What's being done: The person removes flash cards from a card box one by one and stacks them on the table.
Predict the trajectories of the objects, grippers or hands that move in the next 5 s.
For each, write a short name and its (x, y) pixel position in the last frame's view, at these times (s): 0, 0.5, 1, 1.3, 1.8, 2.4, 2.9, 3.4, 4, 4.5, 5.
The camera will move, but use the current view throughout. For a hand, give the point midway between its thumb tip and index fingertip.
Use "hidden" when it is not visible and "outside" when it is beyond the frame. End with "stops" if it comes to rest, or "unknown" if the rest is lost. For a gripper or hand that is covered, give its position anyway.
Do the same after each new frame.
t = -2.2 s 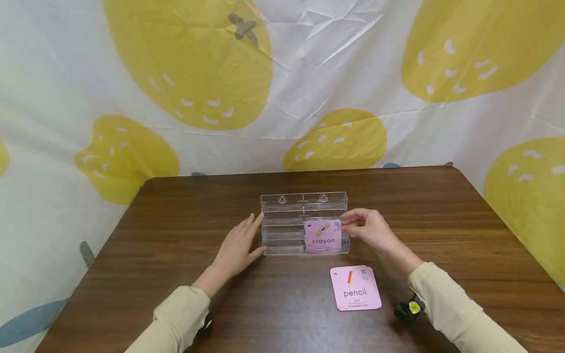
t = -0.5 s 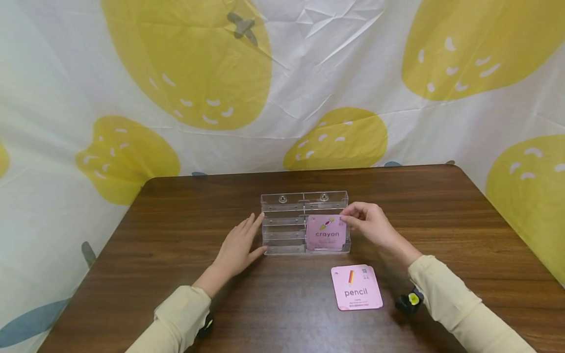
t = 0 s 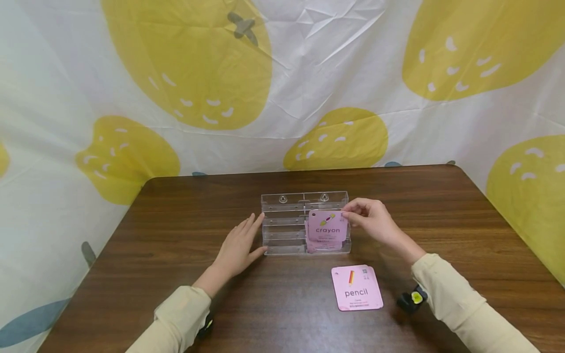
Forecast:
pink crayon flash card: (328, 227) (330, 225) (336, 235) (342, 244) (351, 261) (359, 276) (357, 283) (358, 287) stops
right hand: (342, 211) (347, 210) (351, 218) (356, 226) (363, 240) (369, 252) (367, 259) (364, 263) (369, 254) (357, 229) (346, 221)

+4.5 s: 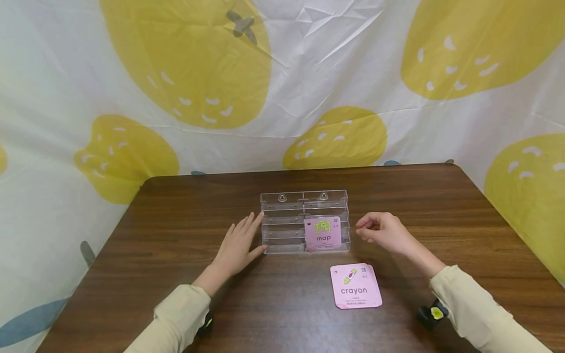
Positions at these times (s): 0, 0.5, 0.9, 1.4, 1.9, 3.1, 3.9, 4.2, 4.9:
pink map flash card: (323, 233) (323, 233) (323, 233) (324, 232) (324, 234) (325, 226) (342, 241) (349, 251) (354, 274)
right hand: (356, 228) (345, 219) (340, 217) (338, 218) (336, 222) (338, 213) (349, 220) (354, 229) (357, 249)

